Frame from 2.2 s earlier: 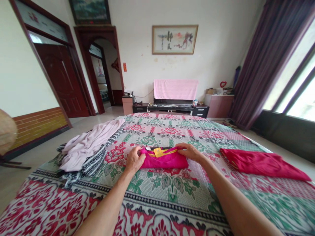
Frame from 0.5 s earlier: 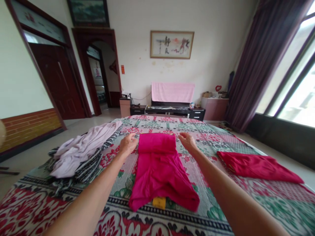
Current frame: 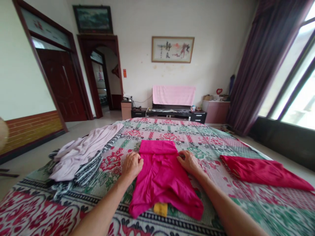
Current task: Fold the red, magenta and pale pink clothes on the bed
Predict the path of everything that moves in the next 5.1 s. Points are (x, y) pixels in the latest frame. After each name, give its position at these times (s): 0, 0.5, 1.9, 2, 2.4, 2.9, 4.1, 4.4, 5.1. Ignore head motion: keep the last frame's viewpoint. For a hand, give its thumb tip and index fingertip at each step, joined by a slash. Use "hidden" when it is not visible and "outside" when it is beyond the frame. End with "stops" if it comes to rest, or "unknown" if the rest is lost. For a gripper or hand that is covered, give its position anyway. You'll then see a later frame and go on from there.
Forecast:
magenta shirt with yellow tag: (162, 178) (161, 179) (161, 178) (161, 178) (161, 179) (161, 175) (162, 169) (161, 164) (163, 179)
left hand: (140, 158)/(139, 160) (140, 158)/(140, 156) (139, 156)/(141, 149) (140, 155)/(142, 150) (141, 152)/(143, 153) unknown
right hand: (179, 156)/(178, 155) (176, 158)/(177, 151) (178, 156)/(176, 148) (177, 155)/(174, 147) (175, 152)/(174, 153) (174, 141)/(174, 134) (182, 214)/(171, 189) (179, 188)/(172, 186) (190, 224)/(188, 221)

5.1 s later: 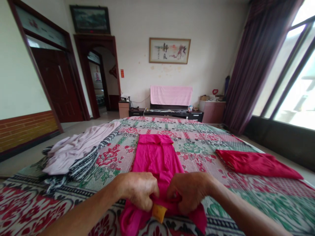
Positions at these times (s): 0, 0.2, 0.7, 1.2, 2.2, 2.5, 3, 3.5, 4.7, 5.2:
magenta shirt with yellow tag: (159, 170) (159, 174) (160, 178) (160, 188) (159, 186) (159, 186) (159, 187) (159, 187) stops
left hand: (147, 206)/(148, 210) (146, 216)/(145, 219) outside (145, 157)/(146, 158) (143, 147)/(143, 150) (142, 150)/(143, 152) (141, 153)/(143, 155) (142, 155)/(143, 156) (140, 146)/(140, 139) unknown
right hand: (186, 211)/(184, 208) (186, 221)/(185, 219) outside (171, 158)/(166, 155) (166, 148)/(163, 148) (166, 149)/(163, 150) (167, 152)/(164, 154) (167, 154)/(164, 156) (172, 144)/(170, 141) (172, 144)/(170, 143)

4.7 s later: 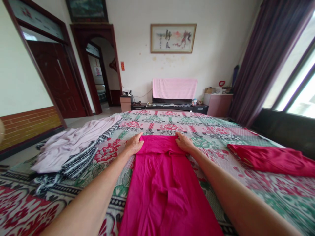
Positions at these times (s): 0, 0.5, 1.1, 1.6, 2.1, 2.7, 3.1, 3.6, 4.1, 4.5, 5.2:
magenta shirt with yellow tag: (164, 186) (165, 187) (164, 185) (167, 208) (168, 234) outside outside outside (169, 232) (167, 211) (165, 177)
right hand: (177, 139)/(175, 135) (177, 139)/(175, 138) (178, 137)/(175, 131) (187, 145)/(180, 137) (196, 168)/(189, 166) (203, 183)/(199, 187) (204, 188)/(194, 189) (202, 196)/(197, 197) (185, 163)/(183, 162) (184, 153)/(182, 152) (181, 143)/(178, 138)

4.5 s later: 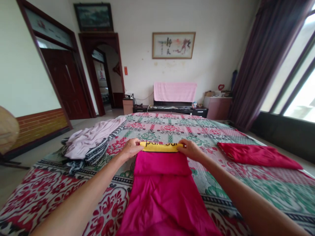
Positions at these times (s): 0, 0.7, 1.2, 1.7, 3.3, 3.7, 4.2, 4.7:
magenta shirt with yellow tag: (164, 189) (164, 168) (164, 166) (164, 166) (162, 146) stops
left hand: (142, 148)/(142, 147) (145, 141)/(146, 135) (142, 153)/(148, 156) (134, 170)/(149, 163) unknown
right hand: (179, 148)/(178, 147) (178, 140)/(175, 136) (189, 157)/(179, 159) (193, 168)/(177, 161) (177, 143)/(176, 138) (178, 142)/(180, 139) (177, 143)/(177, 143) (177, 141)/(176, 138)

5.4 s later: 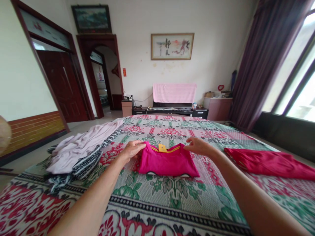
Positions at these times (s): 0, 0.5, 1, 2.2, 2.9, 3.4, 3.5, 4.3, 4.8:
left hand: (147, 145)/(147, 145) (144, 151)/(145, 150) (144, 150)/(145, 146) (156, 158)/(157, 159) (156, 157)/(159, 157) (156, 156)/(158, 157) (156, 157)/(158, 158) (147, 146)/(147, 145) (143, 148)/(146, 145)
right hand: (185, 149)/(186, 144) (182, 150)/(184, 152) (179, 143)/(174, 142) (168, 152)/(163, 146) (165, 153)/(162, 155) (167, 155)/(168, 160) (169, 155)/(168, 159) (183, 147)/(186, 152) (183, 147)/(183, 149)

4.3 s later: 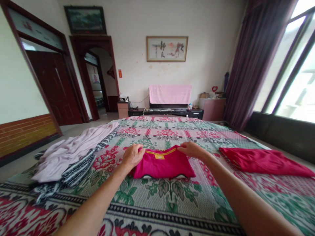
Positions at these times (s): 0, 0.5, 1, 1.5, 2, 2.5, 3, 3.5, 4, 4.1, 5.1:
magenta shirt with yellow tag: (163, 164) (162, 164) (162, 163) (162, 164) (161, 162) (160, 163) (159, 164) (160, 161) (217, 153) (223, 154) (247, 157)
left hand: (142, 148)/(143, 147) (138, 150)/(142, 147) (136, 149)/(136, 147) (139, 151)/(137, 156) (137, 148)/(135, 159) (138, 159)/(136, 161) (140, 161)/(138, 165) (147, 154)/(144, 158) (218, 146)/(215, 145) (224, 146)/(222, 145) (136, 162)/(139, 161)
right hand: (179, 148)/(182, 153) (179, 148)/(179, 150) (178, 146)/(182, 153) (177, 149)/(180, 152) (178, 150)/(180, 151) (181, 147)/(181, 152) (181, 159)/(182, 162) (186, 151)/(185, 153) (252, 147)/(248, 148) (260, 147)/(256, 148) (190, 160)/(183, 159)

